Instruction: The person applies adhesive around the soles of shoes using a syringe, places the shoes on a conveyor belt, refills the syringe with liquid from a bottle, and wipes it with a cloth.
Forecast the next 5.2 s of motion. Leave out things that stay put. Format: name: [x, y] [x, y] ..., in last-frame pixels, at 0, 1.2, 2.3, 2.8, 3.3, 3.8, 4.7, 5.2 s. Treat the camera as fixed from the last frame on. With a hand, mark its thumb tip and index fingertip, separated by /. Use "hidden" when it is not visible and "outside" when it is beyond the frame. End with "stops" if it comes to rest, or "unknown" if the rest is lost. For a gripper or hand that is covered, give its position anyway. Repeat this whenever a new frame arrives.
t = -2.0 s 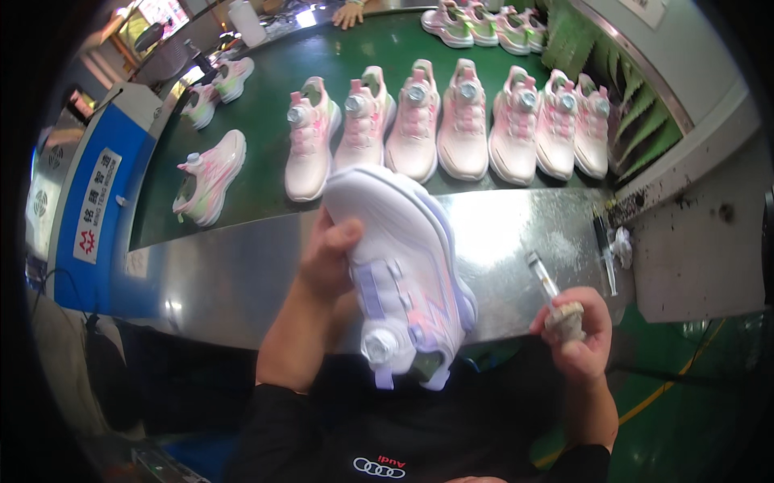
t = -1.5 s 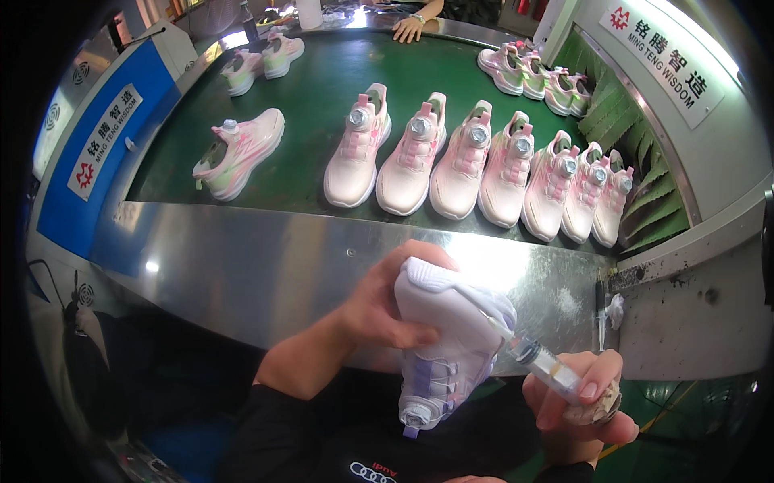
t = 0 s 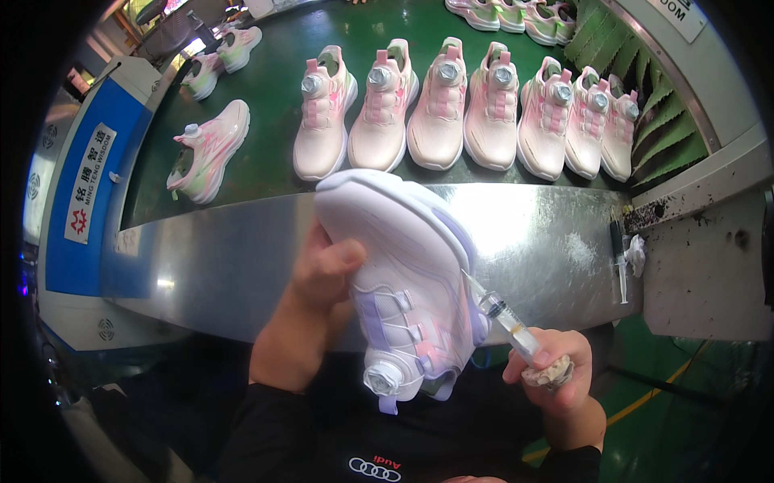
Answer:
clear glue syringe with wrapped plunger: [515, 331] [501, 364] [461, 360] [480, 406] [548, 438] [542, 435] [523, 419] [558, 340]
white and lavender sneaker: [405, 284] [428, 270] [419, 315] [406, 326] [439, 328] [457, 321] [466, 297] [405, 328]
left hand: [355, 252]/[373, 183] [338, 175]/[388, 173] [313, 378]/[322, 331] [377, 409]/[401, 358] [472, 396]/[491, 344] [483, 374]/[502, 350] [500, 356]/[520, 342] [370, 402]/[397, 357]
right hand: [571, 410]/[534, 361] [534, 423]/[513, 390] [460, 418]/[461, 389] [489, 463]/[485, 434] outside/[544, 473] outside/[531, 467] [503, 443]/[507, 439] [522, 382]/[544, 360]

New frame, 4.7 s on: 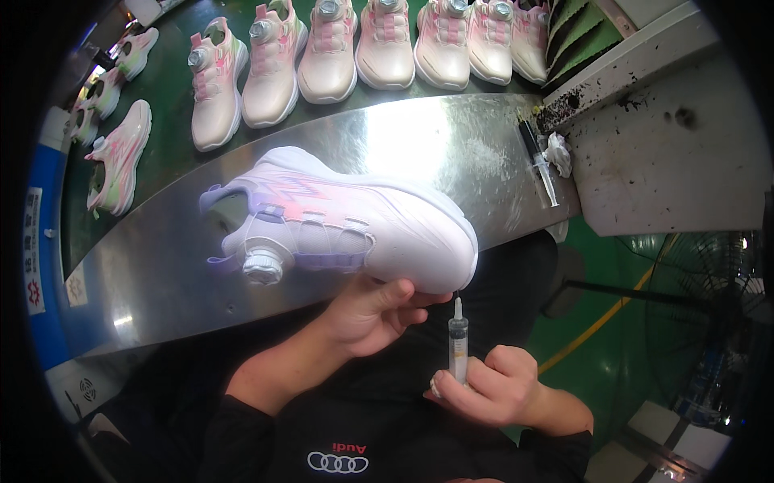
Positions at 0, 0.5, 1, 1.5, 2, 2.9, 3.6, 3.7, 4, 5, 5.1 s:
clear glue syringe with wrapped plunger: [458, 350] [475, 254] [419, 181] [423, 184] [420, 184] [426, 186] [486, 202] [493, 196] [500, 205] [415, 257] [402, 266]
white and lavender sneaker: [351, 226] [288, 272] [140, 140] [177, 98] stops
pink and green sneaker: [120, 158] [120, 158] [120, 158] [120, 158] [122, 155] [179, 238] [193, 240] [203, 233] [243, 215] [242, 258] [237, 264]
left hand: [402, 282]/[427, 264] [286, 363]/[309, 311] [132, 207]/[136, 185] [156, 165]/[161, 164] [90, 205]/[99, 203] [176, 303]/[192, 312] [136, 203]/[143, 193] [145, 192]/[151, 179] [208, 144]/[202, 115] [273, 270]/[254, 164] [276, 284]/[253, 172]
right hand: [445, 382]/[445, 377] [450, 309]/[463, 279] [410, 243]/[412, 203] [409, 243]/[414, 204] [406, 241]/[413, 204] [411, 241]/[416, 205] [488, 249]/[487, 216] [491, 243]/[491, 210] [491, 239]/[494, 208] [617, 377]/[477, 304] [612, 379]/[455, 311]

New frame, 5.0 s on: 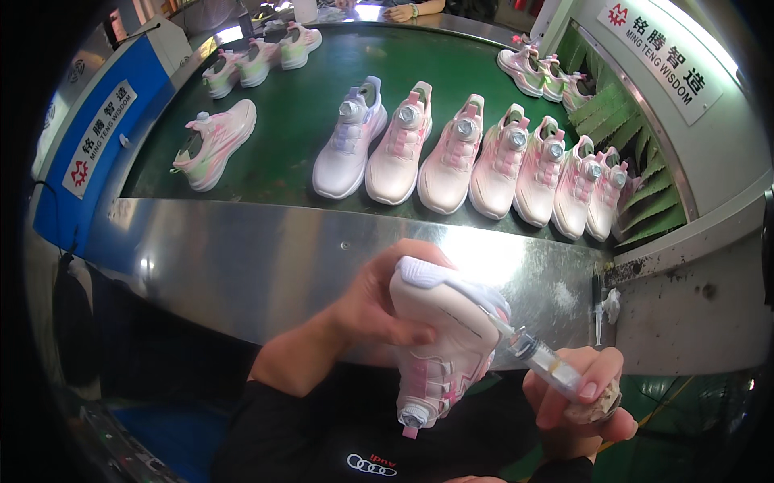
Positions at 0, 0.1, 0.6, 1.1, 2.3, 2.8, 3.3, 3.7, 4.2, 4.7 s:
clear glue syringe with wrapped plunger: [554, 368] [548, 372] [530, 364] [533, 360] [494, 396] [491, 393] [483, 380] [471, 367] [467, 379] [475, 419]
pink and green sneaker: [445, 338] [444, 342] [440, 346] [443, 325] [517, 289] [501, 298] [475, 312] [422, 319] [428, 342] [417, 348]
left hand: [426, 345]/[443, 262] [427, 357]/[446, 270] [427, 366]/[448, 278] [419, 330]/[431, 248] [365, 227]/[405, 214] [363, 201]/[395, 203] [324, 222]/[351, 236] [276, 292]/[289, 282] [320, 398]/[326, 356] [376, 434]/[401, 390]
right hand: [632, 438]/[585, 395] [631, 437]/[576, 397] [627, 427]/[558, 396] [604, 420]/[550, 385] [531, 446]/[504, 419] [527, 442]/[502, 416] [497, 434]/[486, 405] [471, 421]/[471, 395] [465, 433]/[467, 405] [485, 473]/[483, 445]

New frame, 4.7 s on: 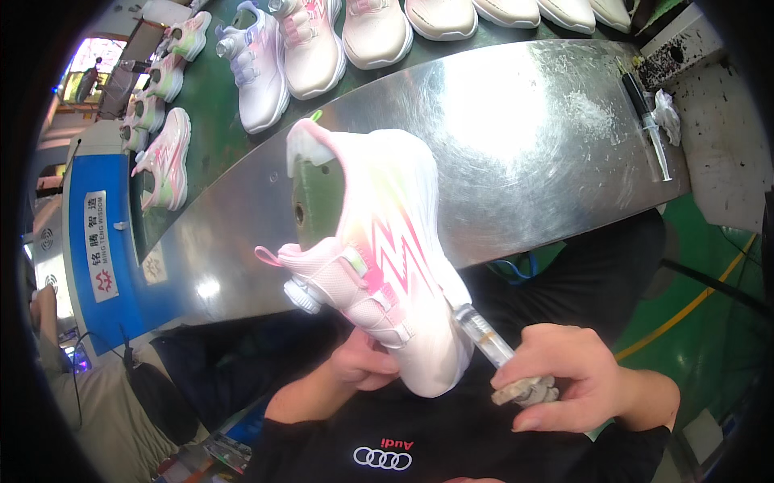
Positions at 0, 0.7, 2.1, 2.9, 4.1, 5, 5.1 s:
clear glue syringe with wrapped plunger: [489, 342] [597, 384] [560, 357] [557, 259] [621, 161] [605, 193] [598, 193]
pink and green sneaker: [375, 256] [432, 244] [437, 203] [258, 236] [239, 75] stops
pink and green sneaker: [164, 161] [164, 161] [164, 161] [164, 161] [164, 161] [225, 217] [257, 213]
left hand: [392, 369]/[419, 300] [490, 328]/[516, 274] [510, 283]/[542, 253] [262, 324]/[280, 270] [152, 212]/[168, 207] [211, 279]/[235, 283] [269, 280]/[287, 282]
right hand: [510, 424]/[499, 385] [574, 482]/[582, 437] [536, 387]/[539, 384] [529, 330]/[548, 288] [634, 202]/[631, 195] [585, 258]/[592, 212] [580, 251]/[586, 205]

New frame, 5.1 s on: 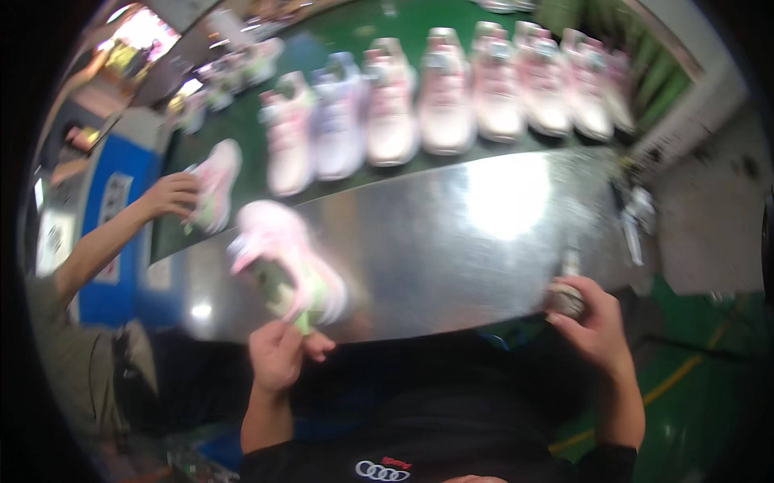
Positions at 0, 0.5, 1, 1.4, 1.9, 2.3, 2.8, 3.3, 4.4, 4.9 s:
clear glue syringe with wrapped plunger: [568, 275] [576, 269] [565, 269] [580, 277] [507, 305] [482, 309] [486, 319] [511, 311] [520, 368] [515, 368]
pink and green sneaker: [285, 263] [279, 262] [372, 278] [431, 278] [426, 305] [418, 314] [413, 308] [404, 288] [402, 277] [392, 287]
left hand: [287, 322]/[301, 327] [226, 225]/[229, 217] [366, 217]/[378, 188] [375, 242]/[375, 185] [392, 312]/[394, 221] [391, 331]/[394, 233] [380, 321]/[385, 222] [357, 276]/[363, 193] [327, 206]/[368, 189] [325, 197]/[361, 188]
right hand: [551, 322]/[558, 285] [555, 302]/[566, 267] [544, 304]/[553, 269] [617, 396]/[598, 302] [659, 402]/[554, 340] [625, 418]/[518, 350] [594, 443]/[519, 363] [586, 398]/[537, 346] [555, 430]/[534, 398] [540, 425]/[527, 394]

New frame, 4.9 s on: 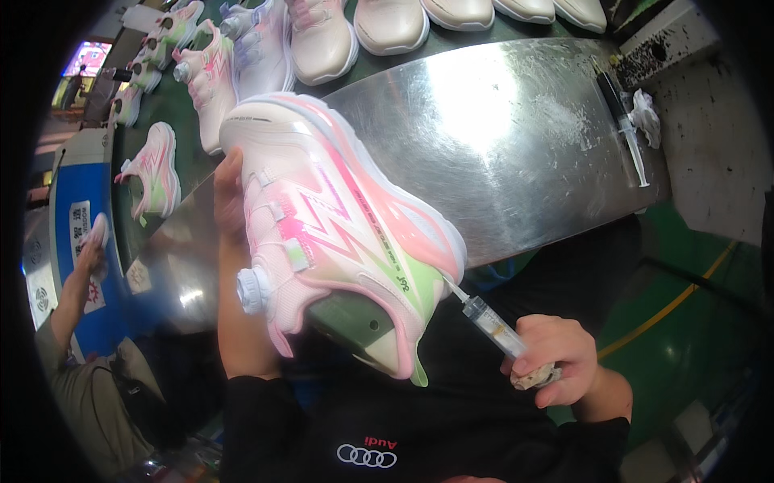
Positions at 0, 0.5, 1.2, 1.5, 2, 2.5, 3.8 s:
clear glue syringe with wrapped plunger: [499, 333] [475, 306] [452, 327] [452, 342] [524, 411] [577, 422] [551, 379]
pink and green sneaker: [339, 235] [324, 246] [347, 282] [358, 270] [386, 270] [426, 260] [433, 215]
left hand: [235, 147]/[283, 124] [238, 253]/[239, 211] [292, 361]/[300, 303] [333, 382]/[354, 313] [415, 376]/[456, 318] [475, 348]/[508, 301] [499, 296]/[548, 280]
right hand: [531, 409]/[515, 369] [489, 384]/[487, 351] [457, 407]/[458, 370] [460, 421]/[459, 390] outside/[518, 460] outside/[558, 470] [521, 408]/[526, 410]

